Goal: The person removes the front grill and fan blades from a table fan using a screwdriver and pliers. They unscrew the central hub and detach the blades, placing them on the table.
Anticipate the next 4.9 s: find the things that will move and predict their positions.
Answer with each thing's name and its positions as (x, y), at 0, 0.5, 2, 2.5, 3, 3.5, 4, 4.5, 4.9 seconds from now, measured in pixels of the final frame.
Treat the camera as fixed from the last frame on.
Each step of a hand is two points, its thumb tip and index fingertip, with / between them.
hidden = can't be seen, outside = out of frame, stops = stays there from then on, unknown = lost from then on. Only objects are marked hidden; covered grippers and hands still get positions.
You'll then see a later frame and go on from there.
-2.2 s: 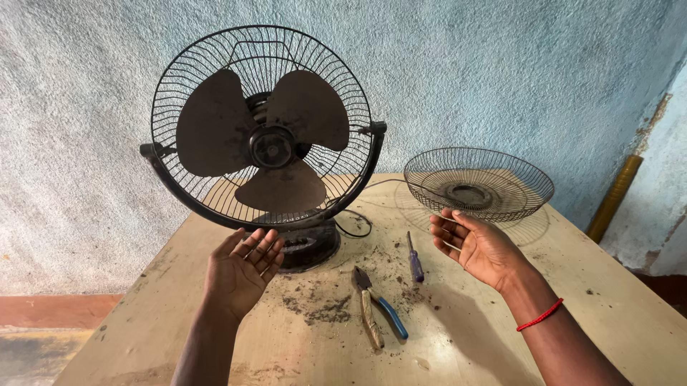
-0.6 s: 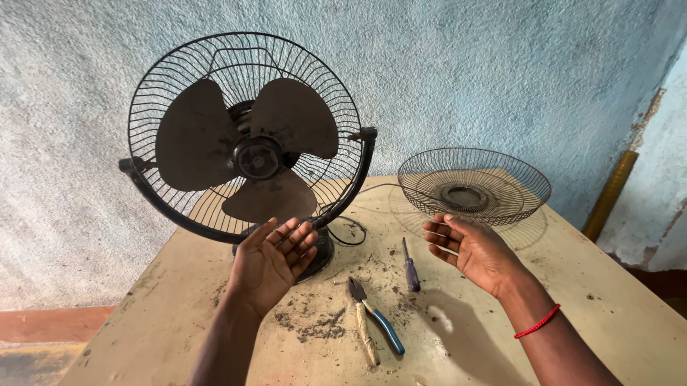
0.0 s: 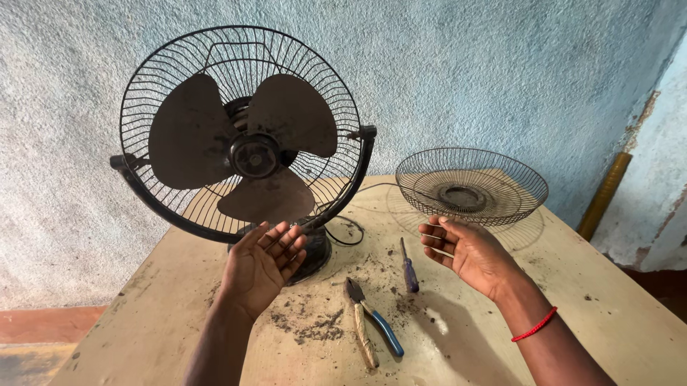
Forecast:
three-blade fan propeller: (253, 157) (253, 157) (253, 157) (253, 157) (253, 157) (256, 163) (263, 167) (248, 161) (259, 153)
purple-handled screwdriver: (408, 268) (408, 268) (406, 153) (391, 133) (370, 132) (305, 141) (315, 161) (280, 153) (277, 148)
left hand: (266, 225)/(286, 225) (272, 239)/(287, 243) (251, 207)/(249, 219) (145, 206)/(117, 207) (174, 170)/(135, 157) (187, 201)/(191, 200) (249, 230)/(255, 241) (153, 147)/(116, 140) (162, 84)/(169, 60)
right hand: (443, 220)/(434, 222) (428, 231)/(421, 236) (396, 166)/(407, 180) (375, 144)/(379, 152) (360, 138)/(352, 173) (290, 157)/(298, 164) (293, 174)/(304, 185) (243, 181)/(280, 148) (233, 156)/(295, 146)

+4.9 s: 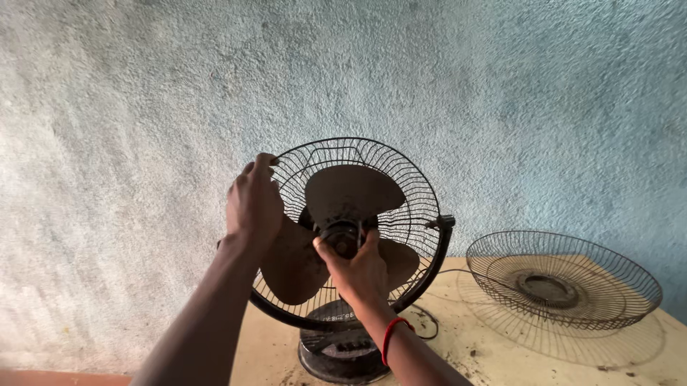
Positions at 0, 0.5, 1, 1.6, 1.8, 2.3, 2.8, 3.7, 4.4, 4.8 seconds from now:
three-blade fan propeller: (340, 240) (331, 239) (334, 239) (348, 237) (374, 247) (439, 267) (517, 294) (530, 347) (527, 383) (557, 385)
purple-handled screwdriver: (360, 238) (350, 227) (357, 229) (370, 228) (392, 234) (433, 235) (511, 279) (515, 331) (510, 360) (535, 355)
left hand: (264, 181)/(271, 161) (261, 179)/(263, 159) (259, 174)/(266, 168) (259, 179)/(266, 172) (259, 175)/(265, 168) (255, 171)/(261, 163) (262, 190)/(260, 165) (314, 194)/(295, 149) (317, 228)/(304, 192) (304, 240)/(300, 212)
right hand: (319, 244)/(371, 232) (306, 246)/(355, 224) (310, 244)/(351, 230) (323, 245)/(364, 238) (349, 252)/(388, 237) (418, 289)/(432, 224) (536, 319)/(494, 278) (562, 370)/(503, 336) outside/(492, 358) outside/(525, 354)

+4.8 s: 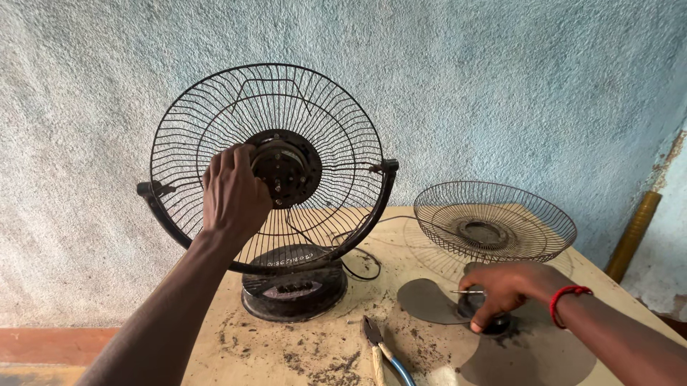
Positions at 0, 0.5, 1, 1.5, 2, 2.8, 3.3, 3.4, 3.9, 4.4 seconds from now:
three-blade fan propeller: (484, 311) (507, 302) stops
purple-handled screwdriver: (473, 292) (498, 282) (476, 265) (412, 254) (452, 240) hidden hidden hidden (422, 230) (408, 189)
left hand: (254, 185)/(249, 155) (256, 190)/(249, 159) (266, 215)/(243, 189) (486, 315)/(481, 306) (612, 379)/(579, 358) (623, 385)/(566, 339) outside/(581, 346) (638, 383)/(589, 363) (467, 301)/(455, 303) (278, 244)/(281, 243)
right hand: (478, 331)/(466, 292) (489, 309)/(498, 284) (464, 283)/(491, 277) (423, 258)/(427, 258) (472, 238)/(471, 242) (488, 243)/(487, 252) (489, 244)/(491, 251) (487, 243)/(489, 249) (425, 236)/(438, 244) (396, 187)/(406, 202)

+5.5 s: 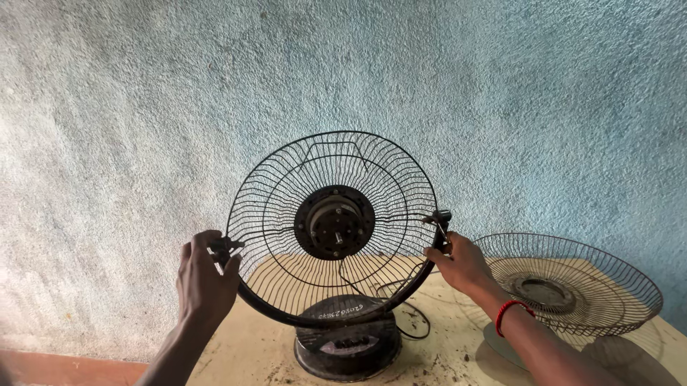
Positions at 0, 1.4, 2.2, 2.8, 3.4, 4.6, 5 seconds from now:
purple-handled screwdriver: (445, 238) (427, 357) (431, 360) (434, 361) (421, 359) (444, 379) (444, 379)
pliers with blue and cream handles: outside outside outside outside outside (373, 306) (358, 274)
left hand: (236, 259)/(214, 237) (306, 234)/(300, 247) (316, 241)/(311, 252) (312, 241)/(302, 261) (324, 281)/(318, 267) (384, 303)/(385, 332) (363, 268)/(373, 295)
right hand: (423, 249)/(436, 256) (435, 373)/(436, 357) (431, 375)/(437, 360) (430, 371)/(437, 355) outside (381, 274)/(379, 289) (378, 264)/(374, 287)

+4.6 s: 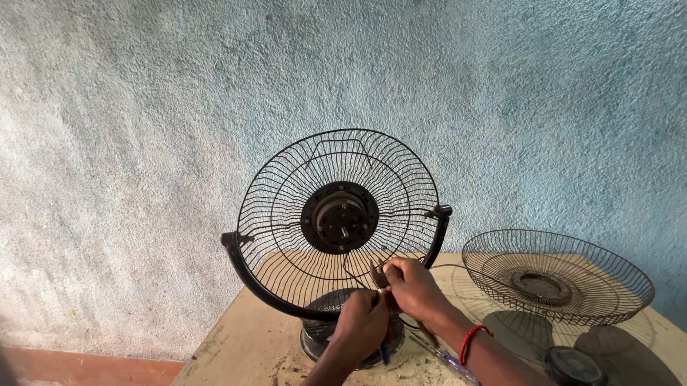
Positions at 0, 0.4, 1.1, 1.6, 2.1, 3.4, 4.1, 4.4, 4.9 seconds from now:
pliers with blue and cream handles: (383, 292) (369, 260) (373, 250) (376, 242) (374, 251) (371, 261) (381, 256) (382, 251) (392, 242)
left hand: (389, 294)/(390, 321) (369, 260)/(378, 286) (372, 244)/(370, 278) (374, 243)/(378, 261) (370, 246)/(379, 265) (342, 241)/(354, 252) (346, 229)/(350, 250) (349, 229)/(347, 238) (350, 228)/(348, 246)
right hand: (386, 267)/(384, 281) (384, 257)/(380, 279) (381, 247)/(379, 272) (385, 243)/(376, 263) (383, 246)/(382, 267) (379, 246)/(361, 265) (380, 258)/(380, 274) (386, 265)/(392, 279) (404, 278)/(413, 240)

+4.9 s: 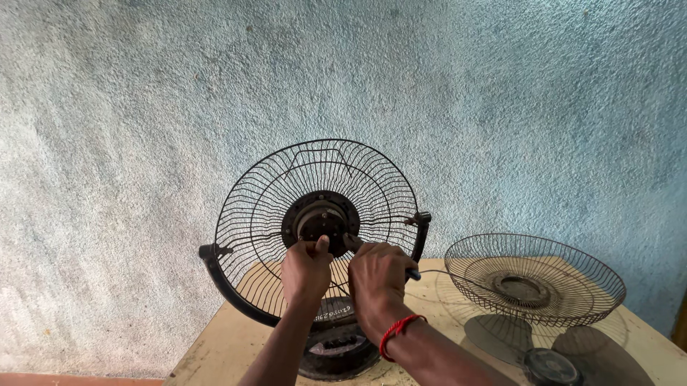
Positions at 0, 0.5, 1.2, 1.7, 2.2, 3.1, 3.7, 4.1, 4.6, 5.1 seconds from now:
pliers with blue and cream handles: (367, 251) (363, 244) (393, 283) (409, 359) stops
left hand: (326, 238)/(325, 256) (348, 239)/(361, 252) (345, 259)/(347, 262) (329, 254)/(338, 233) (319, 274)/(329, 258) (279, 253)/(290, 225) (335, 249)/(316, 207) (319, 241)/(320, 215) (329, 242)/(321, 213) (323, 249)/(319, 216)
right hand: (380, 286)/(388, 248) (388, 274)/(391, 251) (402, 310)/(403, 285) (408, 376)/(413, 354) (407, 383)/(417, 359) (361, 265)/(383, 287) (342, 229)/(356, 250) (340, 236)/(350, 243) (339, 230)/(347, 243) (337, 249)/(346, 239)

